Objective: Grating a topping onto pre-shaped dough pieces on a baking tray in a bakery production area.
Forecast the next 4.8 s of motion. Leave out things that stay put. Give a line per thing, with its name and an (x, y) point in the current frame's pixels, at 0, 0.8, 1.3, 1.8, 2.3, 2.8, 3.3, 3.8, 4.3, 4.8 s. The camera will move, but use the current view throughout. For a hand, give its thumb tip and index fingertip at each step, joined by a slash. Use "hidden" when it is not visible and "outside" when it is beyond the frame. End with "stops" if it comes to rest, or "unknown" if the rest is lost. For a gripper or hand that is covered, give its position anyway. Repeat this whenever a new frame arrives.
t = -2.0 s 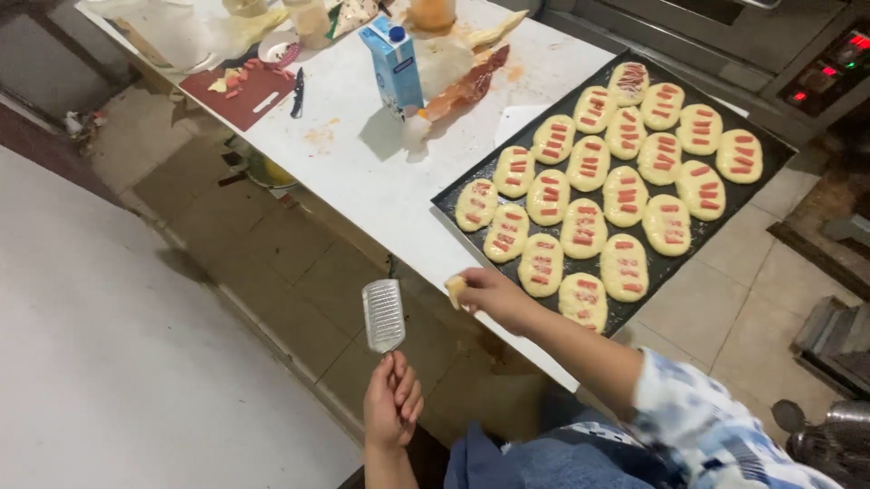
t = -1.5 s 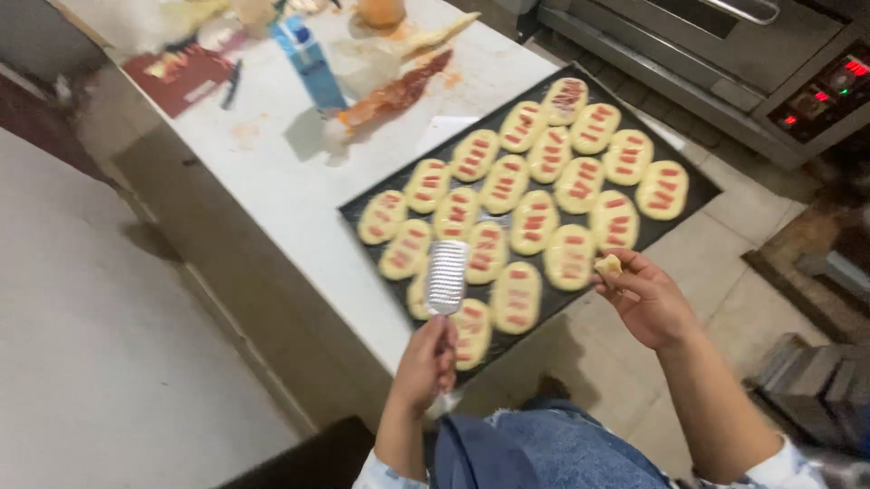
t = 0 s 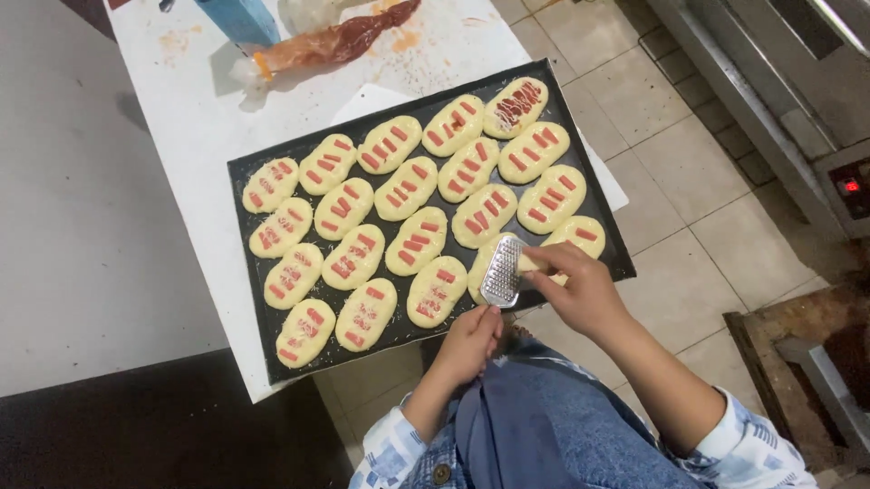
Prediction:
small metal hand grater: (504, 272) (495, 271) (501, 265) (500, 260) (499, 259) (489, 264) (445, 240) (413, 240) stops
small piece of cheese: (527, 262) (500, 265) (496, 270) (491, 273) (480, 284) (531, 194) (475, 228) (422, 218) (423, 216) (417, 211)
left hand: (495, 310)/(500, 337) (489, 304)/(492, 330) (490, 298)/(493, 324) (489, 295)/(492, 319) (487, 302)/(489, 328) (473, 299)/(473, 322) (441, 280)/(446, 302) (411, 270)/(416, 294) stops
right hand: (529, 276)/(523, 251) (511, 272)/(503, 254) (506, 271)/(499, 254) (506, 275)/(501, 263) (497, 288)/(489, 271) (530, 208)/(527, 184) (471, 245)/(467, 219) (424, 241)/(423, 230) (432, 234)/(431, 225) (429, 230)/(429, 222)

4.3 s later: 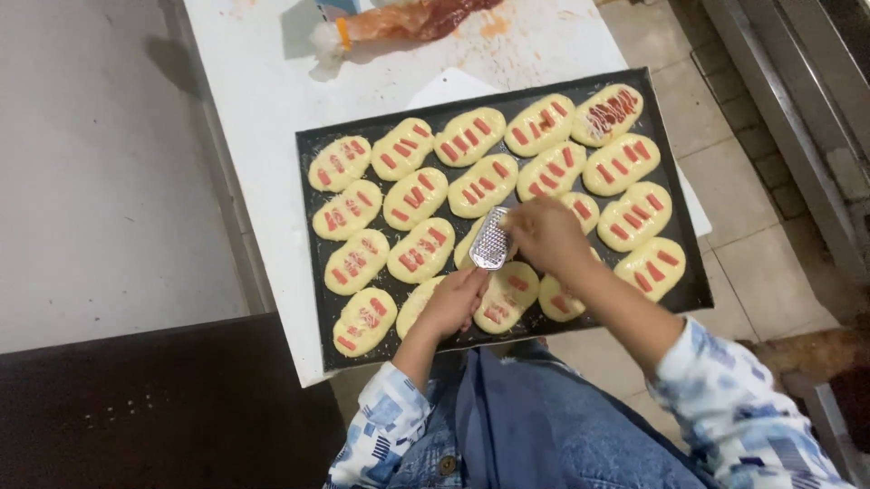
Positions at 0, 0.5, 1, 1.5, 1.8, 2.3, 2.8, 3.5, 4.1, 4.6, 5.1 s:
small metal hand grater: (491, 239) (493, 240) (497, 237) (480, 234) (488, 185) (481, 173) (485, 175) (484, 176) (487, 171) (474, 172) (403, 190)
small piece of cheese: (504, 220) (500, 214) (506, 210) (495, 213) (499, 156) hidden hidden hidden hidden hidden hidden
left hand: (483, 272)/(483, 295) (485, 274)/(484, 297) (490, 266)/(488, 291) (470, 265)/(473, 288) (474, 209)/(472, 234) (468, 202)/(466, 223) (477, 203)/(473, 225) (474, 207)/(473, 227) (479, 198)/(477, 219) (460, 206)/(459, 226) (398, 220)/(397, 239)
right hand: (508, 239)/(507, 229) (506, 235)/(506, 226) (510, 227)/(509, 218) (503, 221)/(499, 208) (495, 171)/(493, 161) (494, 168)/(495, 159) (495, 178)/(496, 173) (494, 177)/(495, 170) (488, 179)/(490, 171) (474, 180)/(474, 176) (411, 195)/(412, 185)

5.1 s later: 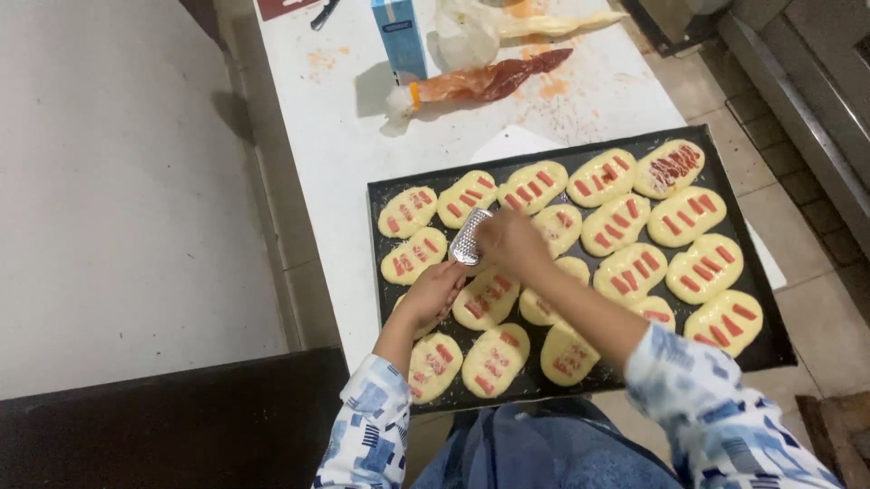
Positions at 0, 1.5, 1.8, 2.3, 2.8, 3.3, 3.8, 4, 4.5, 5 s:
small metal hand grater: (470, 238) (478, 238) (478, 233) (480, 229) (463, 192) (459, 177) (462, 186) stops
small piece of cheese: hidden hidden hidden hidden (531, 165) (468, 174) (462, 196) hidden hidden hidden
left hand: (464, 266)/(463, 284) (468, 262)/(466, 282) (465, 261)/(462, 280) (467, 260)/(466, 277) (446, 223)/(443, 242) (447, 206)/(445, 225) (453, 213)/(452, 231) stops
right hand: (477, 242)/(477, 232) (486, 235)/(486, 231) (481, 239)/(484, 236) (481, 241)/(482, 234) (530, 179)/(529, 158) (467, 181)/(468, 170) (466, 196)/(469, 192) (464, 195)/(471, 191) (468, 213)/(474, 213) (471, 208)/(480, 212)

